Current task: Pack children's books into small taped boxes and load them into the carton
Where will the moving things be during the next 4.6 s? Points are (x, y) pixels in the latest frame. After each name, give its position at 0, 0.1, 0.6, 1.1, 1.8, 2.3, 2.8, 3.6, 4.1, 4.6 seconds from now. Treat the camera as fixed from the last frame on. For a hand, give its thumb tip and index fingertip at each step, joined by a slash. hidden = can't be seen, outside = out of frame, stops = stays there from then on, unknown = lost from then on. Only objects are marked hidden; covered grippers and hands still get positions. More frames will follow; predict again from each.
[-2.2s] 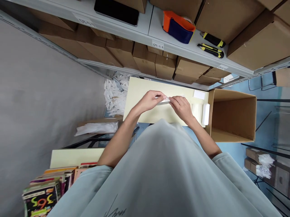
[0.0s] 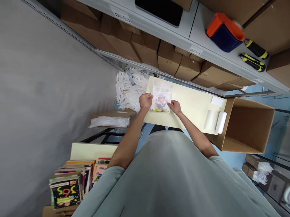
children's book in translucent wrap: (161, 98) (160, 96) (158, 92) (160, 92) stops
small cardboard box with white labels: hidden hidden hidden outside outside outside outside outside (149, 143) (188, 112)
left hand: (153, 96)/(154, 95) (151, 94)/(152, 93) (148, 94)/(150, 91) (130, 142)/(129, 143) outside outside outside outside (132, 207)/(124, 186) (172, 119)/(164, 115)
right hand: (167, 103)/(171, 106) (166, 102)/(168, 104) (166, 101)/(166, 100) (150, 125)/(150, 122) outside outside outside outside (201, 136)/(201, 123) (223, 132)/(224, 128)

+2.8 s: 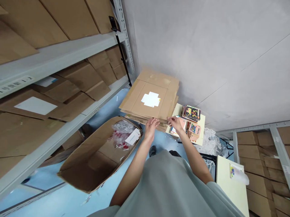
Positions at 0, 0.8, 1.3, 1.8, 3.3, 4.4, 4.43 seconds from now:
small cardboard box with white labels: (152, 96) (191, 109) (236, 173) (256, 216) outside outside outside
left hand: (157, 119)/(154, 120) (192, 125)/(189, 119) (246, 172)/(238, 162) (263, 194)/(258, 186) (277, 205)/(272, 202) outside/(265, 211) outside/(267, 208)
right hand: (166, 116)/(168, 121) (220, 154)/(217, 155) outside outside outside outside outside

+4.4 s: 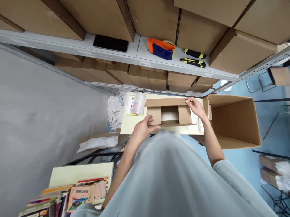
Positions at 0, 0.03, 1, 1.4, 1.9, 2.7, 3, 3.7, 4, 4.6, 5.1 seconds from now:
small cardboard box with white labels: (169, 113) (170, 113) (166, 112) (171, 112) (165, 111) (162, 112) (165, 112) (165, 111) stops
orange and blue tape dispenser: (161, 49) (161, 49) (161, 49) (161, 49) (161, 49) (161, 49) (161, 49) (161, 49) (161, 49) (157, 48) (156, 103)
left hand: (159, 125)/(153, 115) (158, 123)/(150, 112) (152, 108)/(149, 106) (156, 108)/(152, 106) (152, 109)/(147, 107) (150, 108)/(147, 105) (152, 108)/(151, 106) (153, 107)/(151, 105) (153, 95)/(153, 94) (154, 76)/(154, 74) (154, 114)/(154, 113)
right hand: (186, 100)/(187, 103) (186, 102)/(187, 105) (187, 111)/(188, 106) (190, 110)/(190, 103) (181, 110)/(183, 103) (180, 111)/(179, 108) (182, 111)/(186, 107) (181, 111)/(185, 107) (179, 93)/(178, 86) (162, 59)/(163, 54) (154, 112)/(157, 108)

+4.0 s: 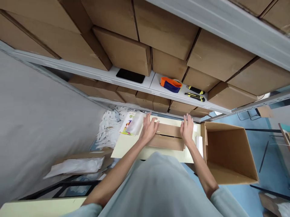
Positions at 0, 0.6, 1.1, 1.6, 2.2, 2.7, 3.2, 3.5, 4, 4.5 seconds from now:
orange and blue tape dispenser: (171, 84) (168, 86) (164, 133) (159, 144) (159, 151) (161, 157) (170, 140) (168, 136) (163, 134) (163, 135)
left hand: (158, 121)/(158, 120) (164, 108)/(164, 106) (160, 144)/(159, 141) (144, 144)/(146, 135) (153, 144)/(152, 144) (153, 147)/(152, 150) (150, 134)/(148, 136) (149, 134)/(148, 135) (147, 131)/(145, 134) (150, 132)/(149, 134)
right hand: (183, 122)/(182, 115) (171, 93)/(172, 89) (162, 143)/(162, 137) (155, 154)/(156, 144) (157, 161)/(159, 152) (162, 167)/(162, 161) (171, 147)/(177, 147) (168, 142)/(175, 143) (162, 139)/(170, 142) (161, 139)/(168, 142)

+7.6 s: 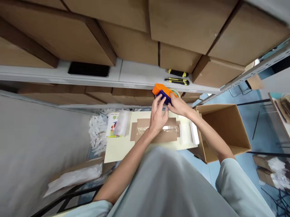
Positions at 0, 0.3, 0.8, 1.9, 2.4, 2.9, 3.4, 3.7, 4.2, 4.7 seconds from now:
small cardboard box with white labels: (156, 130) (156, 130) (156, 130) (157, 130) (154, 128) (154, 132) (151, 129) (151, 128) (150, 126) (149, 123)
orange and blue tape dispenser: (163, 93) (140, 70) (142, 72) stops
left hand: (166, 108)/(167, 97) (150, 88)/(145, 73) (134, 128)/(130, 120) (144, 129)/(139, 129) (131, 138)/(130, 135) (130, 141)/(133, 139) (126, 132)/(128, 130) (125, 136)/(129, 135) (135, 131)/(137, 129) (136, 132)/(132, 123)
right hand: (169, 103)/(168, 98) (150, 80)/(147, 75) (170, 106)/(170, 96) (171, 127)/(177, 122) (178, 133)/(176, 127) (174, 134)/(174, 132) (173, 128)/(174, 126) (174, 133)/(172, 133) (162, 130)/(160, 129) (163, 125)/(161, 118)

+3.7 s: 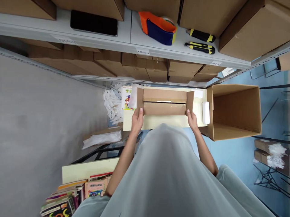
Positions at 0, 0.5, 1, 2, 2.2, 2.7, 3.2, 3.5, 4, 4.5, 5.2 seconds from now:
children's book in translucent wrap: (130, 98) (130, 98) (130, 98) (130, 98) (130, 98) (130, 98) (130, 98) (130, 98) (131, 98) (130, 98) (111, 84)
small cardboard box with white labels: (165, 102) (164, 100) (163, 97) (164, 102) (165, 101) (168, 101) (166, 104) stops
left hand: (141, 107)/(143, 107) (150, 102)/(151, 101) (151, 104)/(146, 95) (148, 120)/(151, 121) (151, 124)/(151, 124) (154, 115)/(155, 114) (156, 117)/(159, 115) (134, 108)/(137, 105) (123, 99)/(122, 100) (123, 98)/(124, 102) (119, 95)/(121, 95)
right hand: (188, 109)/(185, 110) (177, 104)/(174, 104) (177, 101)/(174, 94) (181, 86)/(177, 84) (183, 81)/(180, 78) (181, 92)/(182, 88) (182, 94)/(181, 91) (155, 97)/(155, 91) (127, 102)/(139, 96) (124, 109)/(128, 102) (112, 101)/(115, 90)

